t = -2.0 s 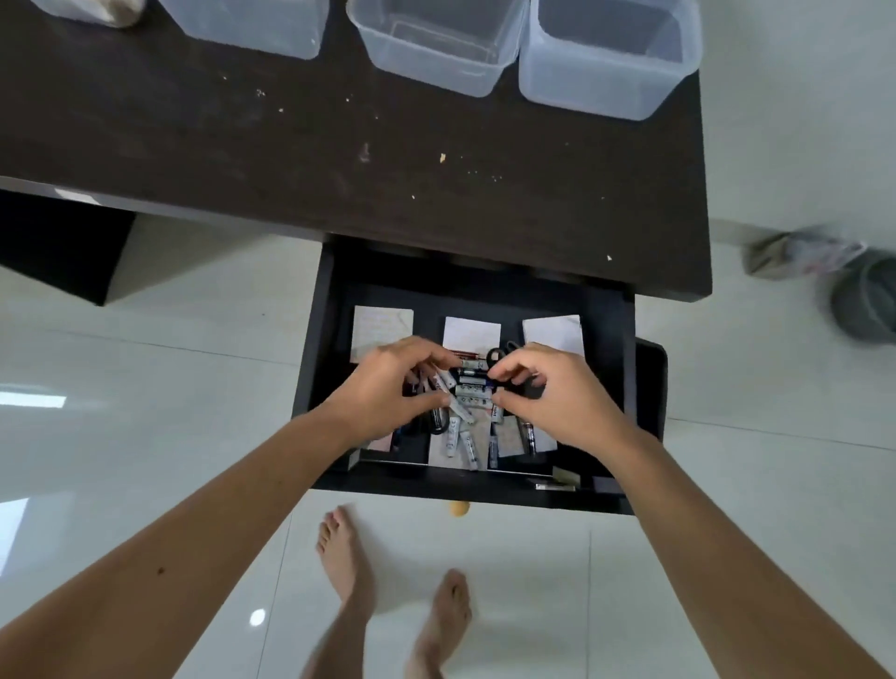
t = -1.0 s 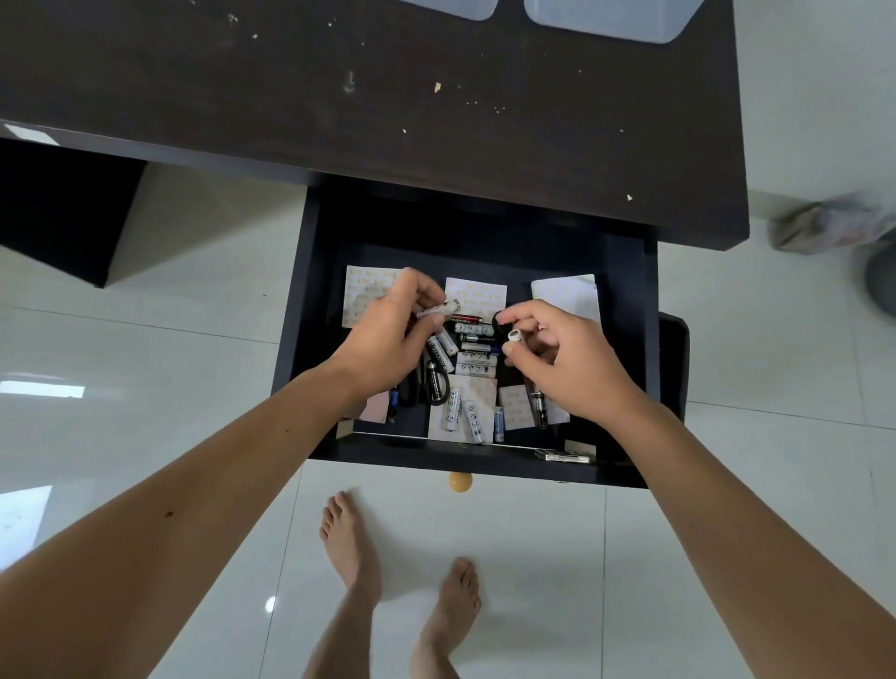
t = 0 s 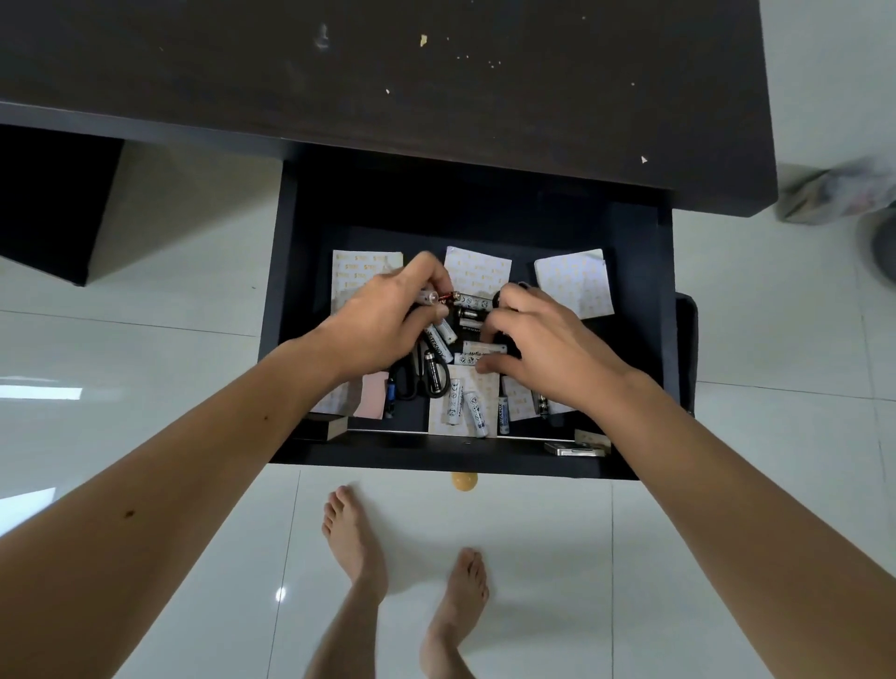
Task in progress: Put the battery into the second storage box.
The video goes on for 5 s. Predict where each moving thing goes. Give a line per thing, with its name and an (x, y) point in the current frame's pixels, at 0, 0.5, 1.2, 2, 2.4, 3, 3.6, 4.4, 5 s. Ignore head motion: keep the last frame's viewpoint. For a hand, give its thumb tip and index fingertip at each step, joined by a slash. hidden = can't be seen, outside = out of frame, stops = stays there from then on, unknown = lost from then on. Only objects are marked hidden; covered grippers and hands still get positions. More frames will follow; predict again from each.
bunch of batteries: (433, 298) (437, 331) (434, 329) (409, 317) (409, 326) (412, 336) (415, 327) (417, 315) (404, 339)
bunch of batteries: (506, 320) (518, 301) (500, 314) (510, 315) (497, 331) (497, 334) (522, 304) (497, 342) (521, 311)
left hand: (442, 305)/(449, 290) (435, 330)/(447, 316) (449, 335)/(445, 312) (413, 320)/(439, 313) (447, 348)/(425, 332) (440, 344)/(453, 332) (434, 322)/(435, 319) (439, 323)/(452, 316) (452, 363)/(412, 348)
right hand: (474, 366)/(487, 340) (515, 307)/(482, 293) (464, 326)/(472, 311) (472, 328)/(479, 325) (470, 353)/(471, 331) (471, 350)/(476, 330) (485, 311)/(489, 311) (472, 372)/(484, 352) (483, 328)/(495, 320)

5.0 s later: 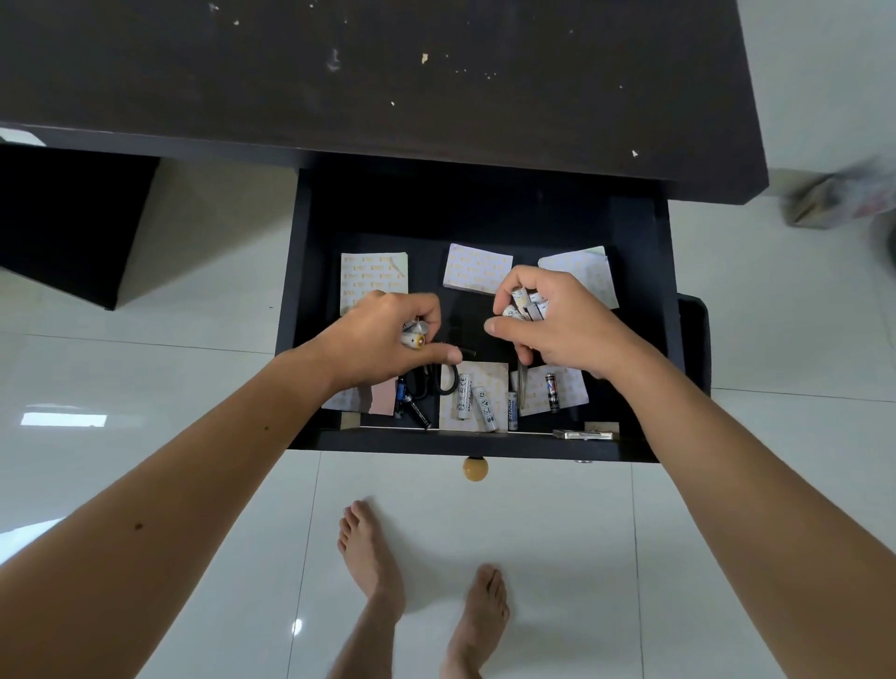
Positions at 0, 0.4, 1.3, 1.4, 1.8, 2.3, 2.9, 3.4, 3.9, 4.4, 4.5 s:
bunch of batteries: (413, 335) (429, 346) (438, 337) (437, 341) (439, 340) (434, 332) (426, 348) (447, 390) (435, 355) (425, 348) (419, 345)
bunch of batteries: (525, 305) (518, 349) (524, 334) (521, 331) (528, 324) (530, 374) (531, 386) (558, 354) (551, 375) (547, 374) (548, 364)
left hand: (459, 357)/(421, 343) (460, 357)/(464, 339) (469, 362)/(461, 344) (465, 364)/(460, 344) (469, 363)/(469, 340) (470, 341)/(472, 340) (462, 352)/(481, 344) (485, 421)/(449, 394) (457, 367)/(441, 368) (449, 362)/(461, 332) (447, 360)/(459, 342)
right hand: (488, 323)/(500, 315) (476, 396)/(493, 373) (502, 363)/(498, 351) (507, 351)/(481, 331) (495, 352)/(503, 340) (510, 409)/(509, 391) (520, 420)/(517, 398) (531, 384)/(545, 371) (523, 398)/(566, 398) (523, 406)/(546, 403) (520, 393)/(531, 389)

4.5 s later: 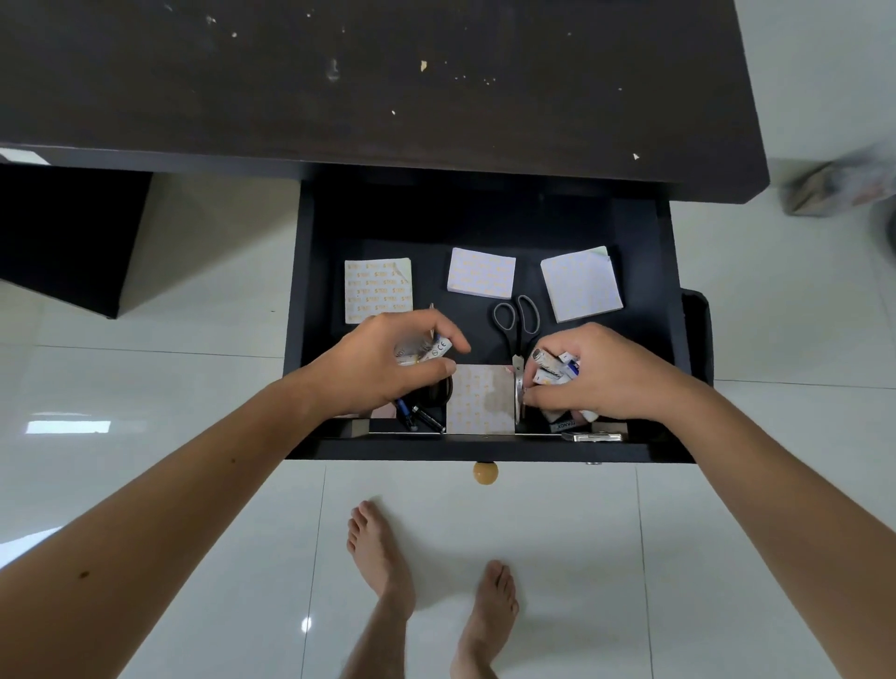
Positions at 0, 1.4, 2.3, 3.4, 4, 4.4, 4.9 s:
bunch of batteries: (427, 351) (392, 342) (394, 350) (412, 391) (416, 380) (406, 380) (406, 394)
bunch of batteries: (554, 367) (486, 318) (533, 337) (547, 350) (570, 316) (570, 329) (567, 331)
left hand: (455, 365)/(467, 348) (409, 358)/(401, 330) (423, 365)/(417, 358) (432, 424)/(440, 402) (437, 394)/(432, 390) (420, 389)/(457, 389) (417, 426)/(436, 401)
right hand: (528, 396)/(539, 392) (459, 339)/(463, 328) (502, 363)/(481, 339) (503, 364)/(512, 352) (531, 342)/(532, 341) (531, 352)/(530, 350) (529, 355)/(530, 355)

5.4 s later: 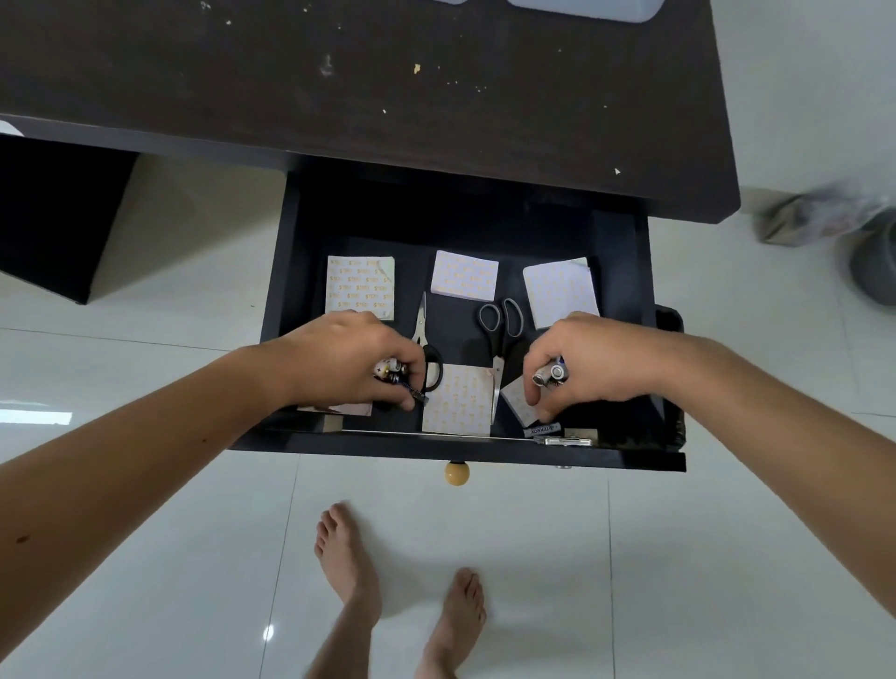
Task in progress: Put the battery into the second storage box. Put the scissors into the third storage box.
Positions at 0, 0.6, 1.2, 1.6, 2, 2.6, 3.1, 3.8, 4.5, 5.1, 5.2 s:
bunch of batteries: (391, 371) (394, 358) (392, 353) (389, 340) (296, 237) outside outside outside stops
bunch of batteries: (550, 372) (531, 406) (526, 411) (527, 393) (482, 279) outside outside outside stops
black-handled scissors: (421, 343) (421, 343) (421, 343) (421, 343) (421, 343) (421, 343) (421, 343) (421, 343) (421, 343) (421, 343) (428, 307)
left hand: (416, 404)/(417, 385) (435, 380)/(434, 365) (433, 372)/(430, 361) (429, 352)/(424, 347) (340, 234)/(337, 235) outside outside outside outside (437, 319)/(421, 301) (444, 331)/(423, 302)
right hand: (536, 420)/(529, 401) (523, 429)/(500, 419) (510, 427)/(510, 420) (502, 419)/(502, 410) (438, 299)/(442, 296) outside outside outside outside (493, 321)/(501, 293) (482, 332)/(499, 294)

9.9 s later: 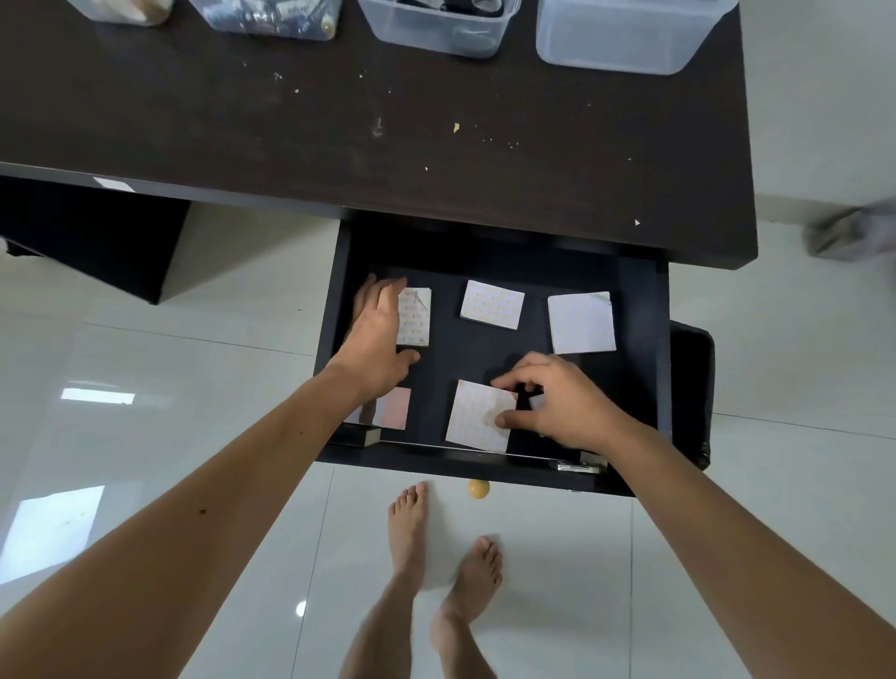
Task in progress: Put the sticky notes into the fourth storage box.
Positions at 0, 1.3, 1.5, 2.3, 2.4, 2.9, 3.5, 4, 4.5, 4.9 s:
square greenish patterned sticky note pad: (403, 316) (450, 350) (451, 343) (442, 324) (443, 324) (446, 329) (445, 326) (441, 356) (442, 349) (451, 326)
square pinkish patterned sticky note pad: (482, 416) (480, 344) (465, 340) (446, 320) (447, 320) (451, 325) (449, 325) (445, 355) (446, 348) (455, 324)
square pale patterned sticky note pad: (581, 322) (581, 322) (581, 322) (569, 326) (559, 331) (505, 327) (469, 326) (462, 361) (462, 351) (467, 334)
small rectangular lilac sticky note pad: (493, 304) (493, 304) (493, 304) (493, 304) (493, 304) (493, 304) (493, 304) (493, 304) (509, 294) (473, 313)
left hand: (414, 356)/(396, 280) (465, 398)/(469, 304) (470, 389)/(467, 299) (452, 360)/(444, 290) (453, 360)/(445, 290) (462, 369)/(457, 283) (461, 370)/(457, 290) (449, 399)/(460, 323) (455, 391)/(458, 314) (463, 369)/(457, 287)
right hand: (495, 421)/(489, 387) (500, 331)/(491, 310) (485, 326)/(488, 306) (574, 357)/(567, 291) (556, 364)/(558, 299) (506, 363)/(499, 288) (487, 340)/(480, 285) (502, 339)/(509, 285) (521, 329)/(533, 281) (492, 347)/(494, 287)

